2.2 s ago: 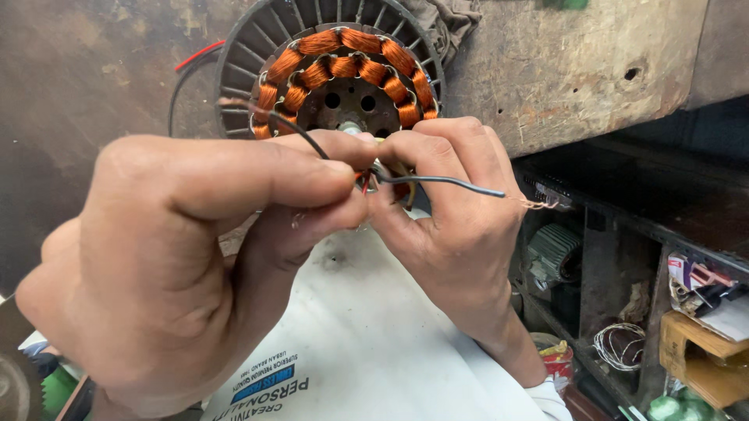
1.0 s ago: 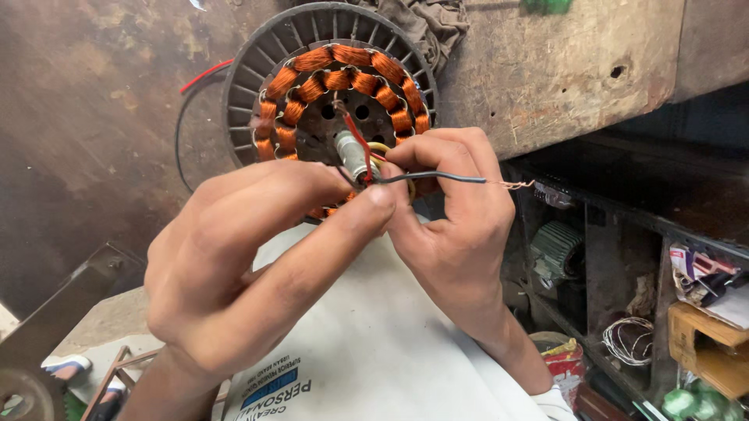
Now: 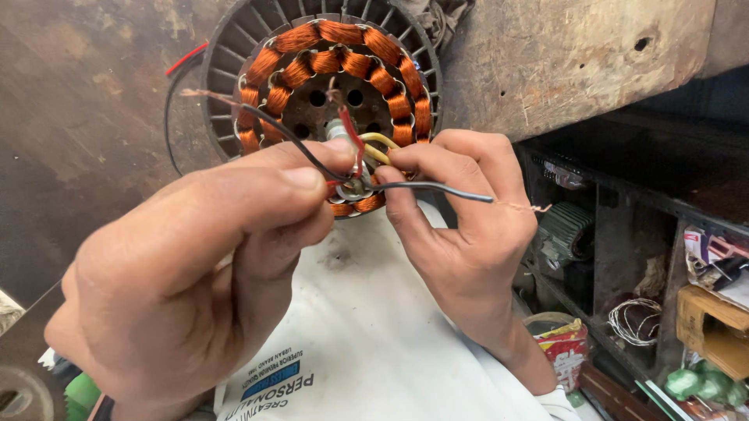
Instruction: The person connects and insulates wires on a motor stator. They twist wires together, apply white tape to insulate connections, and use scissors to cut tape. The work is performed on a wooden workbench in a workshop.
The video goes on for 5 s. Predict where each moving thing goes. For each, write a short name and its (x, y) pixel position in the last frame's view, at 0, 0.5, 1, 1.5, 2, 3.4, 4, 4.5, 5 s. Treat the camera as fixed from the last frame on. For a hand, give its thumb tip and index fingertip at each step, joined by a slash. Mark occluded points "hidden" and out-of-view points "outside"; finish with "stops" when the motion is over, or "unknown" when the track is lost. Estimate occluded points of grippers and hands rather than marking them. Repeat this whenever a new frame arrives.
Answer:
copper-wound motor stator with shaft and lead wires: (332, 117) (332, 116) (334, 114) (338, 105) (320, 91) (328, 87) (331, 95) (331, 90) (332, 97)
left hand: (301, 208)/(302, 178) (296, 212)/(295, 181) (325, 246)/(298, 198) (411, 180)/(340, 144) (384, 141)/(357, 152) (364, 112)/(340, 137) (385, 148)/(341, 143) (403, 147)/(358, 123) (407, 164)/(348, 134)
right hand: (378, 170)/(402, 145) (376, 184)/(393, 152) (375, 171)/(393, 142) (427, 133)/(406, 98) (404, 112)/(389, 90) (376, 83)/(393, 66) (372, 84)/(382, 63) (370, 86)/(388, 85) (413, 146)/(416, 108)

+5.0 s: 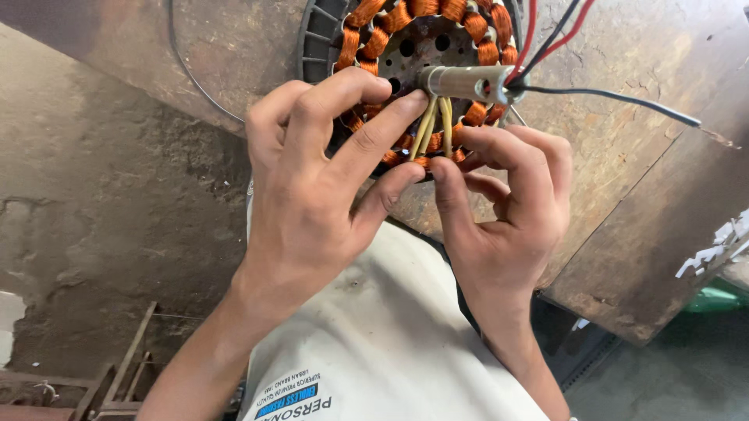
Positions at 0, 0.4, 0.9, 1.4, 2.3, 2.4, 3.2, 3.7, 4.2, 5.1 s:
copper-wound motor stator with shaft and lead wires: (426, 70) (417, 77) (426, 75) (422, 82) (419, 86) (420, 87) (419, 83) (417, 80) (419, 80) (422, 86)
left hand: (417, 174)/(409, 106) (424, 156)/(421, 109) (392, 115)/(444, 70) (387, 120)/(439, 78) (372, 108)/(446, 79) (376, 109)/(447, 79) (389, 152)/(401, 140) (398, 153)/(445, 137) (384, 138)/(453, 141) (401, 109)/(450, 81)
right hand: (439, 164)/(469, 139) (435, 153)/(455, 142) (422, 129)/(454, 98) (399, 149)/(434, 122) (400, 150)/(432, 122) (396, 154)/(429, 122) (413, 194)/(444, 185) (420, 168)/(431, 175) (422, 180)/(447, 175) (433, 173)/(462, 165)

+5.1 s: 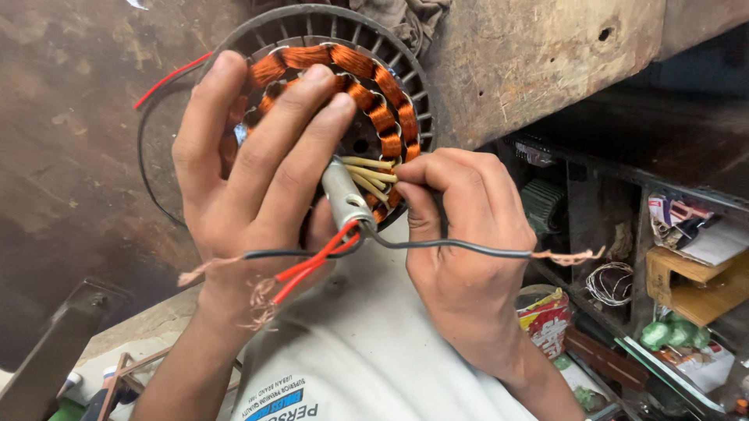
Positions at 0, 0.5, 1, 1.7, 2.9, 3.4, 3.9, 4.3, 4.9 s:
copper-wound motor stator with shaft and lead wires: (324, 140) (320, 137) (331, 135) (337, 137) (341, 134) (326, 149) (307, 146) (281, 189) (293, 232)
left hand: (331, 169)/(337, 108) (328, 187)/(313, 132) (354, 177)/(379, 170) (359, 191)/(378, 161) (376, 169)/(372, 137) (370, 192)/(371, 165) (352, 204)/(342, 196) (352, 188)/(337, 178) (397, 176)/(366, 163)
right hand: (403, 177)/(415, 161) (404, 188)/(418, 164) (403, 186)/(414, 170) (404, 184)/(414, 166) (406, 178)/(408, 153) (406, 175)/(409, 150) (417, 171)/(399, 164) (413, 153)/(387, 118) (365, 114)/(352, 79)

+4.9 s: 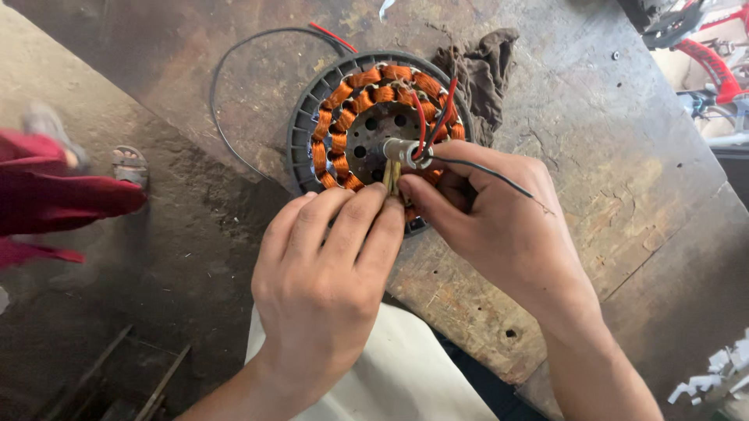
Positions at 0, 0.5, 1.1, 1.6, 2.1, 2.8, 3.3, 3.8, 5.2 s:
copper-wound motor stator with shaft and lead wires: (384, 143) (375, 130) (379, 137) (384, 172) (387, 185) (387, 185) (387, 185) hidden hidden
black plastic spool of red wire: (379, 143) (379, 143) (379, 143) (378, 165) (369, 183) (369, 183) (369, 183) hidden hidden
left hand: (388, 227)/(391, 197) (394, 233)/(389, 206) (369, 238)/(375, 207) (294, 117)/(316, 98) (262, 118)/(265, 96) (321, 31)/(317, 19) (273, 170)/(279, 150) (113, 378)/(119, 376) outside
right hand: (412, 186)/(427, 169) (405, 183)/(424, 185) (470, 181)/(466, 163) (461, 178)/(448, 164) (461, 220)/(473, 198) (508, 274)/(520, 257) (530, 239)/(540, 219) unknown

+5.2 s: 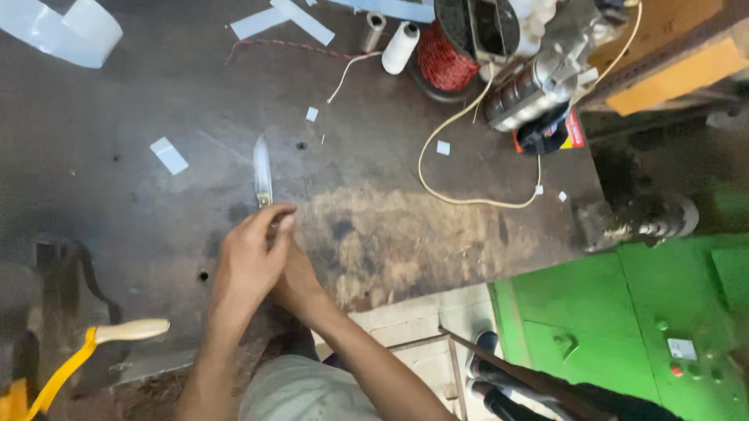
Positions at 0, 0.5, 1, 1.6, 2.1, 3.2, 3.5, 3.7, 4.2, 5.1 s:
brass-handled scissors: (264, 196) (341, 265) (386, 145) (363, 71) (381, 42) (345, 111) (339, 119) (335, 121) hidden hidden
piece of white string: (345, 74) (362, 56) (346, 64) (318, 72) (363, 35) (321, 104) (308, 283) (312, 402) outside hidden
left hand: (289, 222)/(286, 208) (350, 79)/(348, 65) (323, 96)/(321, 96) (274, 120)/(269, 117) (362, 56)/(357, 54) (306, 145)/(302, 142) (309, 287)/(298, 281) (316, 373)/(307, 368) outside unknown
right hand: (254, 251)/(250, 235) (367, 315)/(357, 289) (390, 174)/(372, 198) (384, 78)/(351, 118) (405, 58)/(368, 91) (355, 145)/(359, 114) (352, 143)/(351, 123) (342, 188)/(334, 176) outside unknown

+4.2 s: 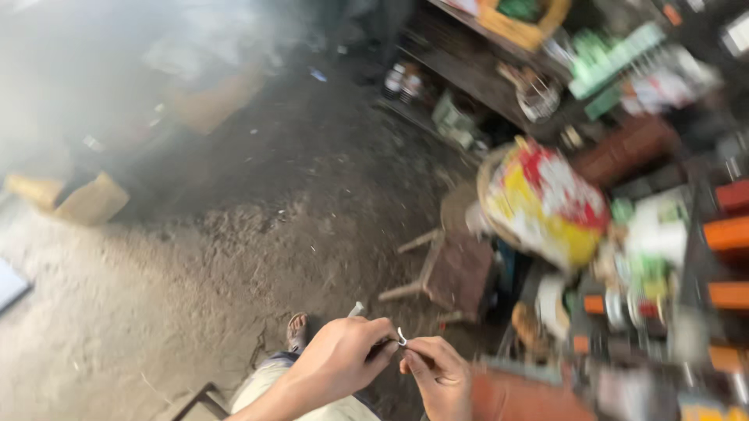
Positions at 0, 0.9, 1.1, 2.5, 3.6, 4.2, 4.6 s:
piece of white string: (400, 339) outside outside outside outside hidden hidden
left hand: (394, 352)/(390, 344) outside/(214, 0) outside outside outside outside outside
right hand: (408, 353)/(408, 342) (233, 15)/outside outside outside outside outside outside

